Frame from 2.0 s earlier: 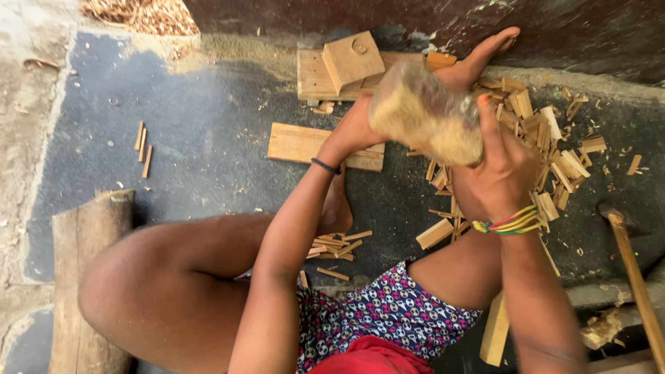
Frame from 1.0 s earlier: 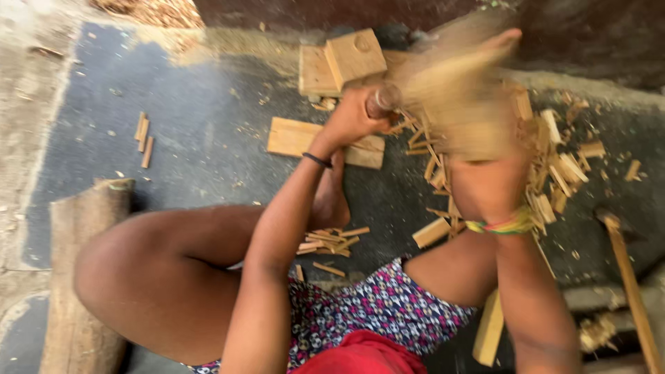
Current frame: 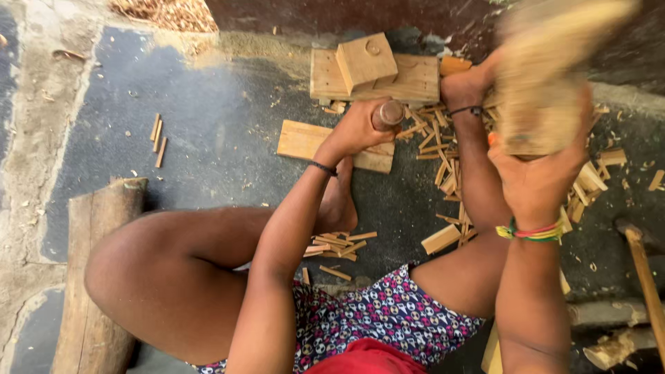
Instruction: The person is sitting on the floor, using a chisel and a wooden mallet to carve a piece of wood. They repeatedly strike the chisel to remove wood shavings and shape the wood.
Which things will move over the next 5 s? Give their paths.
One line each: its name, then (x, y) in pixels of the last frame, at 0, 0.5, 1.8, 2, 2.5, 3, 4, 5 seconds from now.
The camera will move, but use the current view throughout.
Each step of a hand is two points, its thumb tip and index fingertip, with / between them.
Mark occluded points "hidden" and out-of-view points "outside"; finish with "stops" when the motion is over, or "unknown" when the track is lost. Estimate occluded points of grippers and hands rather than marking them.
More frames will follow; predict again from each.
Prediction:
wooden mallet: (545, 91) (506, 100) (402, 126) (467, 91) (433, 107) (410, 128) (443, 185) (436, 171)
chisel with round wooden handle: (387, 115) (388, 119) (386, 132) (385, 134) (376, 134) (366, 143) (360, 131) (389, 114)
left hand: (398, 135)/(395, 116) (397, 138)/(395, 120) (384, 148)/(384, 124) (388, 150)/(389, 132) (384, 150)/(383, 130) (376, 154)/(375, 141) (377, 142)/(369, 131) (399, 131)/(393, 112)
right hand: (474, 142)/(539, 91) (468, 140)/(542, 89) (425, 157)/(447, 95) (439, 137)/(496, 85) (432, 151)/(486, 93) (423, 162)/(454, 106) (406, 222)/(394, 208) (401, 221)/(407, 220)

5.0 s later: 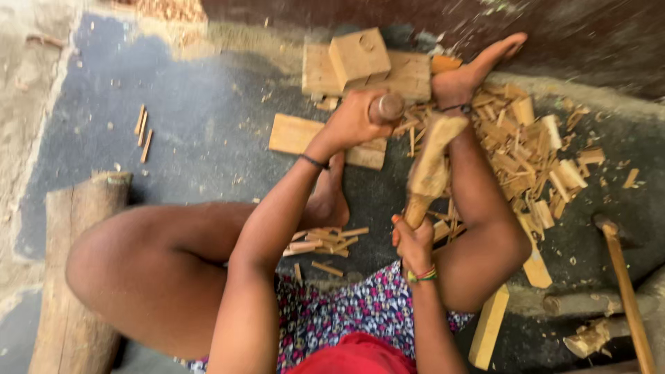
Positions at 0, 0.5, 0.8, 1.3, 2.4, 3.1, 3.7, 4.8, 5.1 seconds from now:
wooden mallet: (430, 168) (443, 163) (557, 184) (591, 183) (443, 109) (417, 120) (504, 146) (510, 144) (536, 129)
chisel with round wooden handle: (386, 109) (396, 111) (385, 104) (377, 92) (370, 92) (372, 128) (379, 95) (388, 107) (387, 105)
left hand: (395, 127)/(390, 108) (401, 131)/(408, 118) (394, 125)/(396, 107) (395, 107)/(388, 91) (383, 116)/(383, 88) (386, 143)/(386, 125) (395, 111)/(386, 96) (399, 124)/(394, 105) (396, 124)/(393, 106)
right hand: (395, 218)/(400, 217) (406, 215)/(411, 213) (459, 189)/(477, 183) (515, 185)/(551, 177) (464, 179)/(497, 160) (446, 182)/(471, 163) (456, 189)/(467, 187) (458, 189)/(470, 184) (471, 184)/(489, 175)

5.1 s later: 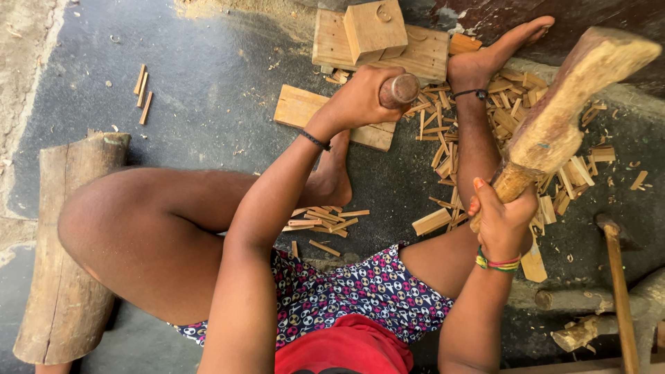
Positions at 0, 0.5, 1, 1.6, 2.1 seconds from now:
wooden mallet: (551, 125) (549, 103) (571, 105) (508, 100) (457, 128)
chisel with round wooden handle: (397, 91) (388, 79) (380, 85) (366, 109) (383, 71)
left hand: (405, 112)/(404, 92) (401, 102)/(398, 81) (397, 105)/(390, 88) (379, 127)/(375, 111) (403, 91)/(390, 78)
right hand: (477, 178)/(497, 170) (477, 170)/(501, 164) (498, 166)/(530, 156) (489, 167)/(523, 155) (432, 175)/(442, 171)

